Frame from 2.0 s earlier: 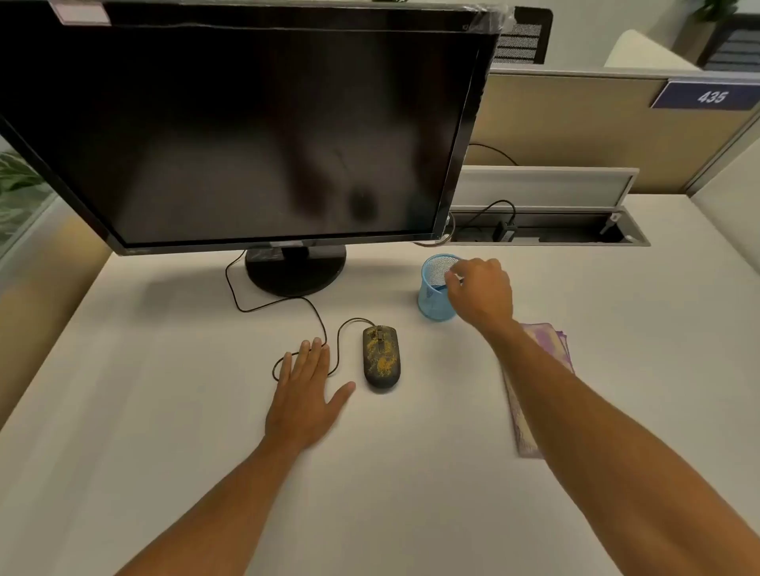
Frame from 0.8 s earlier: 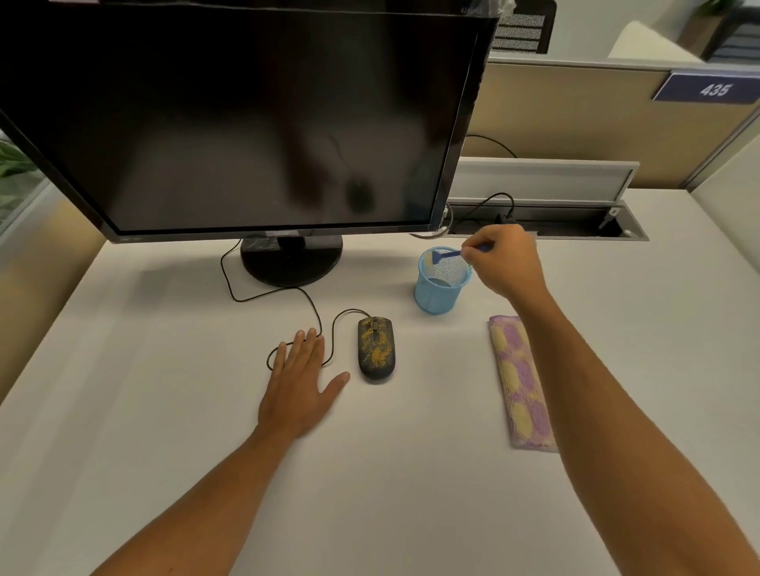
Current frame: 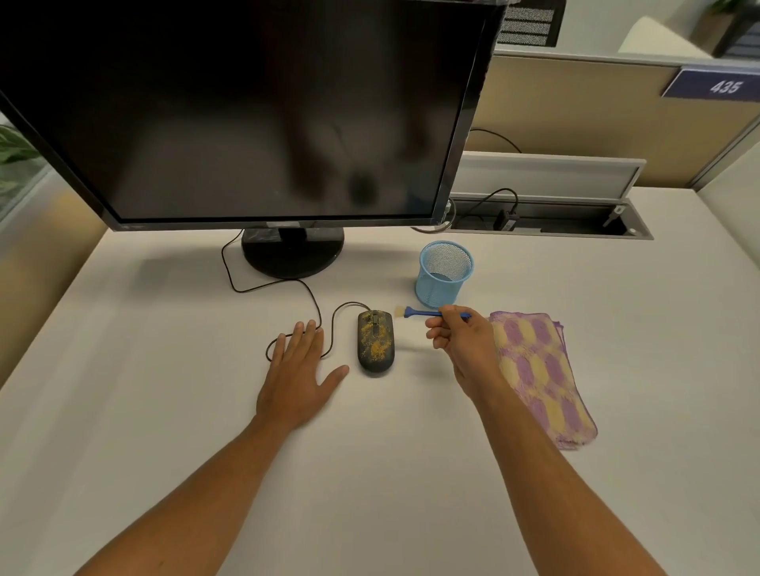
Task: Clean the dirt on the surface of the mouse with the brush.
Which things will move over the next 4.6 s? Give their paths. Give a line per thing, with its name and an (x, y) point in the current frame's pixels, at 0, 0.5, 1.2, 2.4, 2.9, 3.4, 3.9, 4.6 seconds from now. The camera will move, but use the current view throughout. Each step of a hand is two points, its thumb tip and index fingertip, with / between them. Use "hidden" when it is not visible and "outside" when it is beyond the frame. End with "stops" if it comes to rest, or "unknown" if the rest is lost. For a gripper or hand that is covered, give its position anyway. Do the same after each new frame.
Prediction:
small blue brush: (431, 314) (421, 305) (409, 306) (407, 296) (420, 307) (420, 318) stops
left hand: (342, 365)/(317, 324) (361, 365)/(341, 316) (373, 370)/(357, 317) stops
right hand: (445, 307)/(437, 313) (425, 305)/(421, 303) (419, 295)/(408, 305) (417, 280)/(409, 294) (429, 292)/(421, 305) (431, 304)/(422, 317) (424, 306)/(415, 316) (429, 311)/(419, 320)

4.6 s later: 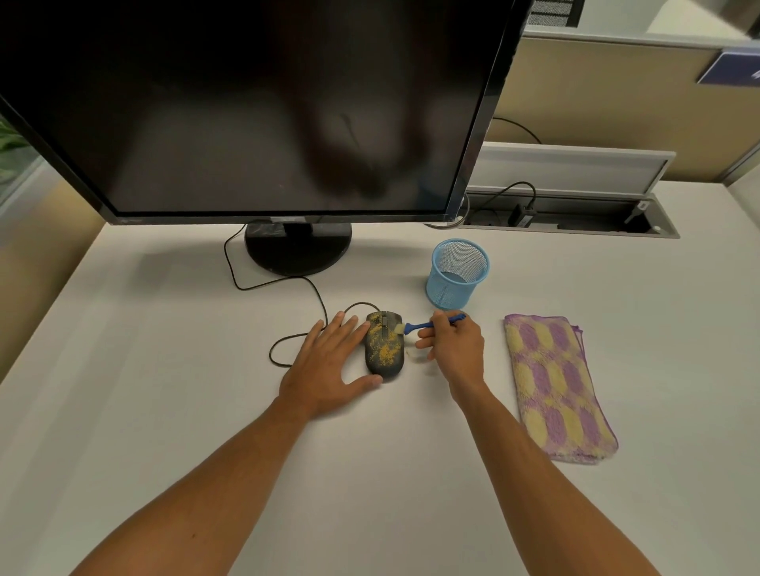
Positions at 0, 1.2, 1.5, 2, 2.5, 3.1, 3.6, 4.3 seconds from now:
small blue brush: (430, 324) (419, 304) (424, 320) (438, 340) (428, 323) (437, 365) (433, 316) (435, 368)
right hand: (441, 315)/(430, 323) (427, 290)/(415, 305) (433, 306)/(423, 320) (450, 327)/(437, 338) (439, 309)/(425, 324) (450, 353)/(431, 365) (443, 305)/(427, 317) (446, 358)/(427, 368)

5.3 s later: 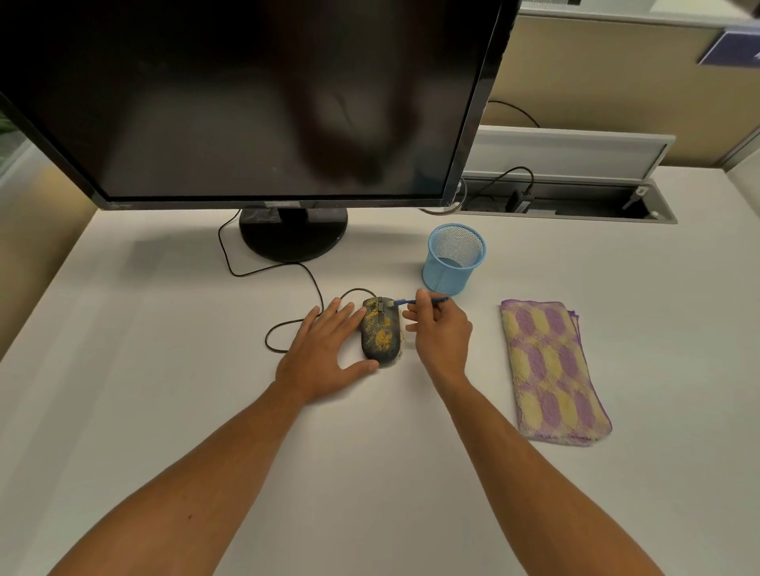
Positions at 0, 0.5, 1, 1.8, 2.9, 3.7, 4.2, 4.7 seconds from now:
small blue brush: (417, 302) (424, 346) (416, 330) (427, 349) (412, 376) (421, 368) (411, 292) (421, 313)
right hand: (426, 290)/(417, 302) (430, 338)/(422, 340) (424, 321)/(414, 325) (437, 342)/(428, 345) (414, 383)/(410, 373) (421, 372)/(414, 362) (413, 290)/(410, 289) (430, 309)/(426, 312)

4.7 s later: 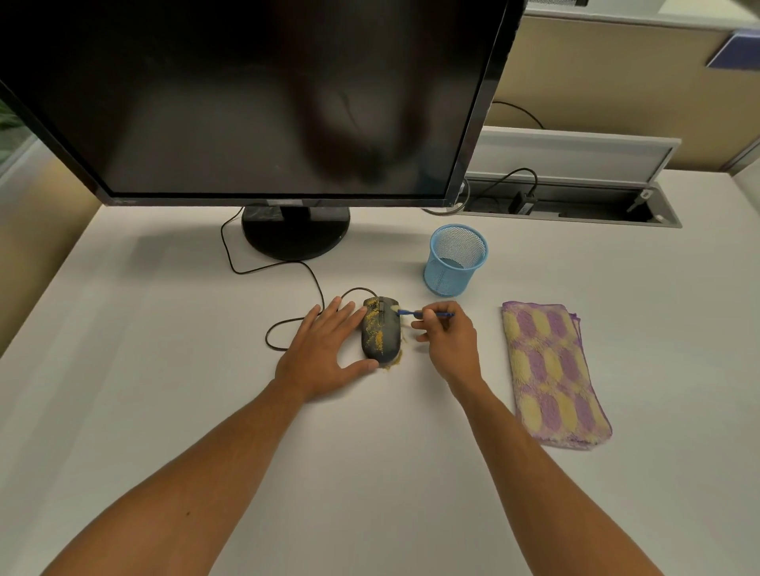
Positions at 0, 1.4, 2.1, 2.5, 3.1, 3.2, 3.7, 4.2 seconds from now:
small blue brush: (422, 314) (405, 302) (424, 359) (424, 304) (428, 342) (427, 351) (444, 334) (434, 300)
right hand: (431, 309)/(426, 312) (409, 296)/(407, 300) (430, 356)/(426, 360) (431, 298)/(426, 302) (436, 339)/(429, 341) (437, 347)/(429, 349) (455, 327)/(445, 332) (448, 293)/(428, 300)

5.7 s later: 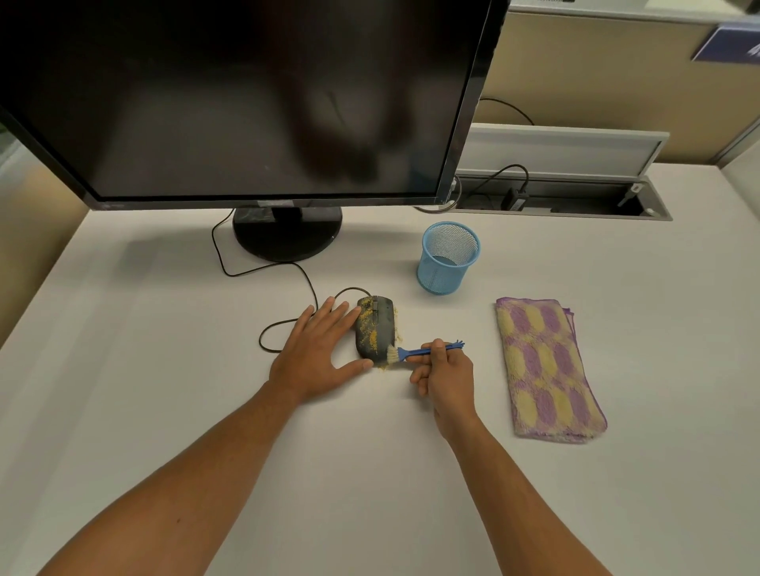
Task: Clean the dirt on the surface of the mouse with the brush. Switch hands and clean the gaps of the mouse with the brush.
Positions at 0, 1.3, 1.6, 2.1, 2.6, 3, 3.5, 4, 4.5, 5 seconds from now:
small blue brush: (426, 350) (412, 301) (392, 293) (408, 336) (407, 362) (413, 306) (402, 377) (408, 360) (392, 357) (349, 311)
left hand: (370, 359)/(355, 305) (371, 359)/(356, 304) (370, 359)/(355, 305) (371, 358)/(356, 305) (370, 358)/(355, 304) (371, 358)/(356, 304) (370, 359)/(356, 304) (369, 363)/(356, 305) (379, 360)/(380, 347) (358, 324)/(356, 322)
right hand: (441, 341)/(419, 352) (418, 295)/(409, 300) (398, 288)/(390, 288) (414, 336)/(402, 333) (412, 358)/(401, 358) (416, 304)/(407, 305) (407, 372)/(392, 374) (413, 359)/(406, 360) (387, 361)/(385, 350) (396, 335)/(400, 309)

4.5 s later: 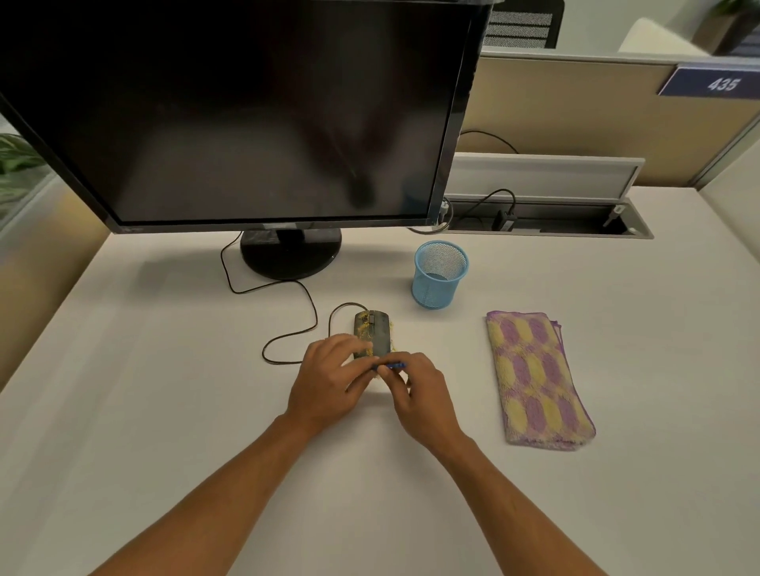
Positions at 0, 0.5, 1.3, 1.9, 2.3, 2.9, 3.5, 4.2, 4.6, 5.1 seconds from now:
small blue brush: (386, 365) (346, 322) (333, 348) (331, 314) (352, 299) (347, 327) (362, 332) (341, 328) (344, 354) (340, 342)
left hand: (374, 368)/(375, 356) (354, 334)/(353, 333) (348, 351)/(344, 349) (343, 317)/(342, 315) (354, 302)/(354, 298) (350, 332)/(356, 328) (362, 336)/(370, 330) (345, 331)/(349, 324) (350, 359)/(355, 353) (346, 346)/(351, 338)
right hand: (381, 368)/(379, 358) (390, 345)/(395, 321) (388, 336)/(387, 315) stops

